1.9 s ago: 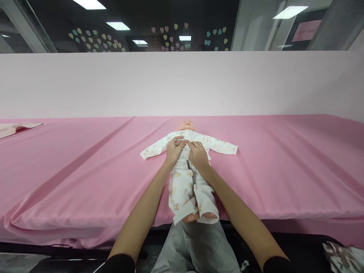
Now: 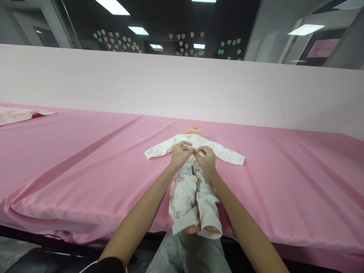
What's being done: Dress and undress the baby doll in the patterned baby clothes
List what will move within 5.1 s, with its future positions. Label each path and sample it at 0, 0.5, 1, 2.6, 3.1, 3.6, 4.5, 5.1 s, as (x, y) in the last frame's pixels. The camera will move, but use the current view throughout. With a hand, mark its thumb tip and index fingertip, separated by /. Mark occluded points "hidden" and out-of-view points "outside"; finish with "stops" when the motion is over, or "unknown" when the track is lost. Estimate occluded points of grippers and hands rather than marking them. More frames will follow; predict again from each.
patterned baby pants: (194, 199) (194, 199) (194, 199) (194, 199) (194, 199) (194, 199) (196, 191) (196, 193)
right hand: (197, 151)/(197, 153) (198, 150)/(198, 151) (200, 150)/(196, 149) (198, 152)/(193, 149) (198, 152)/(194, 148) (199, 153)/(194, 148) (191, 157)/(198, 144) (197, 163)/(210, 151)

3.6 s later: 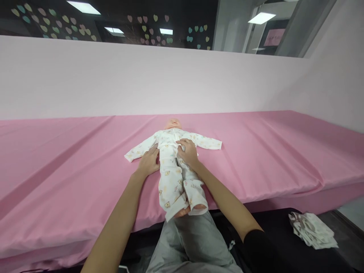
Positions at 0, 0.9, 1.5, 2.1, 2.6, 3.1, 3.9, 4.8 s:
right hand: (180, 146)/(175, 143) (173, 152)/(178, 138) (180, 156)/(191, 143) (187, 147)/(195, 141) (192, 148)/(191, 145) (182, 155)/(184, 159) (182, 155)/(185, 162) (182, 155)/(185, 162)

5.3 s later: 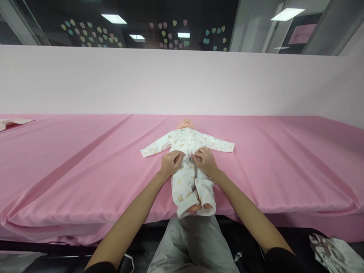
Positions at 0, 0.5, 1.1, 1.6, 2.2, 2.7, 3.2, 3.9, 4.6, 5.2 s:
left hand: (183, 155)/(185, 158) (182, 155)/(184, 158) (182, 124)/(185, 126) (186, 129)/(186, 130) (185, 128)/(187, 129) (188, 135)/(188, 131) (186, 137)/(187, 137) (188, 137)/(188, 138) (187, 138)/(189, 137) (188, 141)/(189, 139)
right hand: (192, 156)/(195, 163) (192, 156)/(195, 163) (196, 130)/(193, 127) (188, 129)/(185, 129) (189, 129)/(188, 129) (192, 138)/(190, 133) (189, 138)/(187, 137) (191, 139)/(189, 139) (191, 139)/(191, 141) (193, 143)/(189, 142)

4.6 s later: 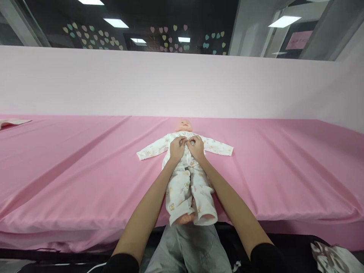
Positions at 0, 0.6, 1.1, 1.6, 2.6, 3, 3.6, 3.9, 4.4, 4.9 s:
patterned baby shirt: (186, 148) (188, 148) (187, 145) (186, 145) (186, 145) (206, 143) (213, 151) stops
patterned baby pants: (189, 195) (189, 195) (189, 195) (189, 195) (189, 195) (189, 195) (190, 186) (191, 192) (194, 199) (194, 199)
left hand: (185, 140)/(187, 138) (186, 143)/(187, 141) (185, 148)/(185, 151) (186, 148)/(187, 149) (183, 146)/(183, 143) (146, 142)/(146, 137) (188, 151)/(183, 145) (191, 165)/(184, 160) (188, 176)/(185, 171) (190, 229)/(185, 174)
right hand: (189, 141)/(189, 143) (190, 145)/(187, 144) (188, 148)/(188, 150) (190, 148)/(190, 149) (188, 150)/(187, 151) (226, 139)/(224, 136) (191, 150)/(194, 143) (198, 157)/(196, 157) (198, 172)/(199, 170) (213, 221)/(202, 170)

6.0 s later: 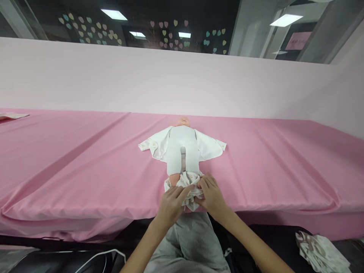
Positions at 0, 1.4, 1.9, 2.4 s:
patterned baby pants: (187, 190) (192, 259) (213, 254) (187, 240)
left hand: (182, 197)/(192, 186) (172, 262)/outside (173, 240)/(172, 235) (192, 253)/(189, 223)
right hand: (199, 193)/(200, 193) (213, 269)/(211, 272) (249, 243)/(253, 247) (187, 245)/(202, 233)

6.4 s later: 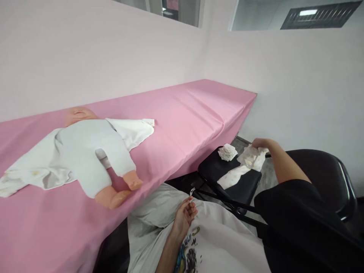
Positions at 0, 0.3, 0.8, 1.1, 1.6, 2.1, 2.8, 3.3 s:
baby doll: (97, 148) (97, 148) (97, 148) (97, 148) (100, 154) (108, 156) stops
patterned baby pants: (246, 164) (238, 173) hidden hidden hidden hidden hidden hidden
right hand: (255, 142)/(255, 148) (235, 177)/(234, 176) unknown

